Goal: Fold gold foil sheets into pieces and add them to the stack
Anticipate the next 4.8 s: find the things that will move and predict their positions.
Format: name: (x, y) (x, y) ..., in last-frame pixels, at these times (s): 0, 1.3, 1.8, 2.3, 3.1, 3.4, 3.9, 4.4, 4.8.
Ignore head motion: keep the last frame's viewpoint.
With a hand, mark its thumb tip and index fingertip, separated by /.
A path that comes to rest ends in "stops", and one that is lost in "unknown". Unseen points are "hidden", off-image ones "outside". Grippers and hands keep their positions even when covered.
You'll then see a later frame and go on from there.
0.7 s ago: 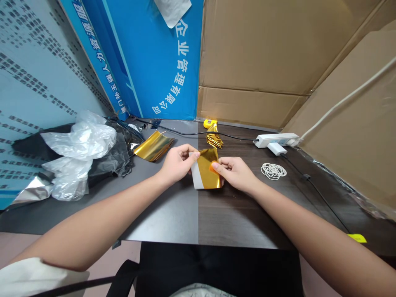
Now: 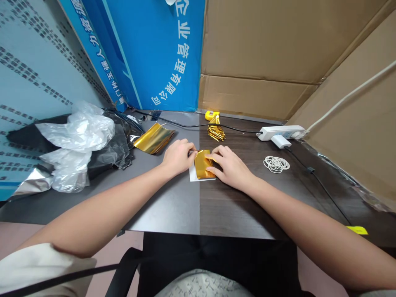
gold foil sheet with white backing: (203, 167) (203, 167) (204, 167) (204, 166) (204, 167) (203, 166) (201, 166) (202, 156) (203, 156)
left hand: (195, 152)/(194, 155) (203, 166)/(199, 161) (203, 169)/(208, 170) (202, 168)/(203, 170) (202, 169)/(206, 170) (202, 169)/(206, 170) (201, 168)/(203, 171) (198, 163)/(193, 153) (195, 162)/(190, 156)
right hand: (208, 167)/(205, 155) (212, 172)/(204, 154) (212, 171)/(205, 164) (219, 184)/(209, 179) (211, 165)/(215, 163) (210, 157)/(216, 159) (209, 150)/(212, 152) (210, 158)/(213, 156) (214, 160)/(220, 161)

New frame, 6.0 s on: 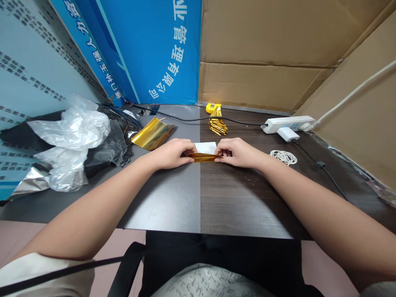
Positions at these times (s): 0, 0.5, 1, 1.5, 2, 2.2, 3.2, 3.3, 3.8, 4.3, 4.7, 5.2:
gold foil sheet with white backing: (205, 153) (204, 154) (205, 159) (204, 162) (203, 161) (203, 161) (200, 164) (199, 162) (197, 162) (200, 158) (201, 159) (206, 159)
left hand: (192, 159)/(194, 158) (188, 161)/(196, 162) (199, 172)/(206, 172) (201, 173)/(207, 175) (199, 173)/(204, 179) (198, 172)/(201, 181) (194, 183)/(191, 178) (196, 179)/(190, 175) (192, 158)/(193, 158) (192, 160)/(197, 144) (193, 167)/(197, 152) (200, 160)/(201, 153)
right hand: (215, 160)/(217, 159) (220, 160)/(219, 164) (209, 159)/(210, 158) (206, 162)/(203, 159) (205, 163)/(203, 160) (205, 163)/(202, 159) (206, 162)/(200, 159) (206, 164)/(201, 162) (202, 169)/(202, 166) (207, 162)/(202, 157) (208, 168)/(202, 159) (208, 167)/(204, 158)

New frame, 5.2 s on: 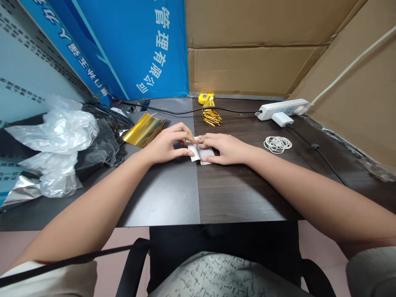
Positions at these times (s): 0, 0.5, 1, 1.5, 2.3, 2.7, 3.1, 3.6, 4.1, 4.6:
left hand: (194, 152)/(195, 145) (201, 154)/(206, 147) (199, 159)/(205, 155) (201, 162)/(205, 157) (203, 163)/(209, 162) (204, 160)/(205, 161) (207, 160)/(205, 161) stops
right hand: (203, 159)/(199, 151) (205, 158)/(203, 155) (207, 156)/(208, 155) stops

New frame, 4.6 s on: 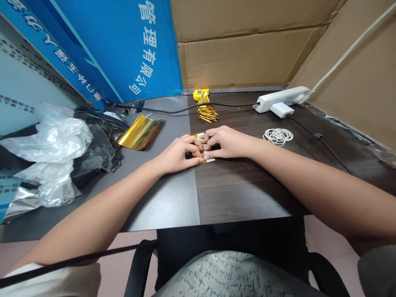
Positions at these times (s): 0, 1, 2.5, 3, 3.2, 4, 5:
gold foil sheet with white backing: (201, 148) (200, 149) (197, 148) (197, 149) (197, 149) (196, 149) (199, 159)
left hand: (205, 160)/(201, 162) (200, 160)/(201, 155) (192, 147)/(187, 125) (188, 134)/(186, 120) (186, 128)/(186, 118) (194, 165)/(194, 135) (194, 166)/(196, 163)

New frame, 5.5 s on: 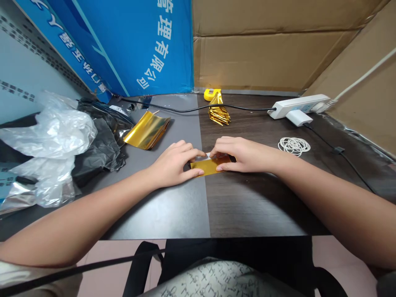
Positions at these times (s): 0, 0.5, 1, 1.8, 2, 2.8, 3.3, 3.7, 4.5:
gold foil sheet with white backing: (207, 166) (211, 178) (204, 178) (205, 180) (204, 179) (204, 180) stops
left hand: (205, 172)/(205, 158) (207, 180)/(207, 181) (196, 163)/(192, 160) (194, 162)/(193, 163) (193, 166)/(194, 165) (192, 167)/(194, 167) (189, 171)/(195, 172) (189, 172)/(192, 172) (188, 169)/(187, 175)
right hand: (216, 168)/(213, 161) (210, 177)/(208, 178) (208, 183)/(200, 184) (206, 179)/(199, 177) (206, 179)/(200, 177) (207, 177)/(199, 173) (206, 178)/(199, 176) (205, 179)/(196, 173) (205, 179)/(196, 177)

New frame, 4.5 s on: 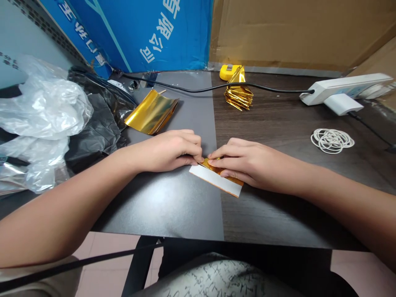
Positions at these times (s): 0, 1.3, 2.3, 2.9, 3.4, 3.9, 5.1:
gold foil sheet with white backing: (217, 177) (217, 177) (217, 177) (219, 174) (212, 177) (210, 172) (214, 166)
left hand: (199, 160)/(197, 167) (193, 158)/(193, 171) (192, 161)/(199, 170) (188, 160)/(197, 171) (187, 150)/(201, 160) (209, 200)/(209, 187) (207, 177)/(203, 180)
right hand: (220, 173)/(208, 170) (219, 174)/(209, 171) (219, 176)/(206, 172) (232, 165)/(223, 167) (225, 172)/(213, 168) (228, 173)/(217, 176) (227, 173)/(219, 180)

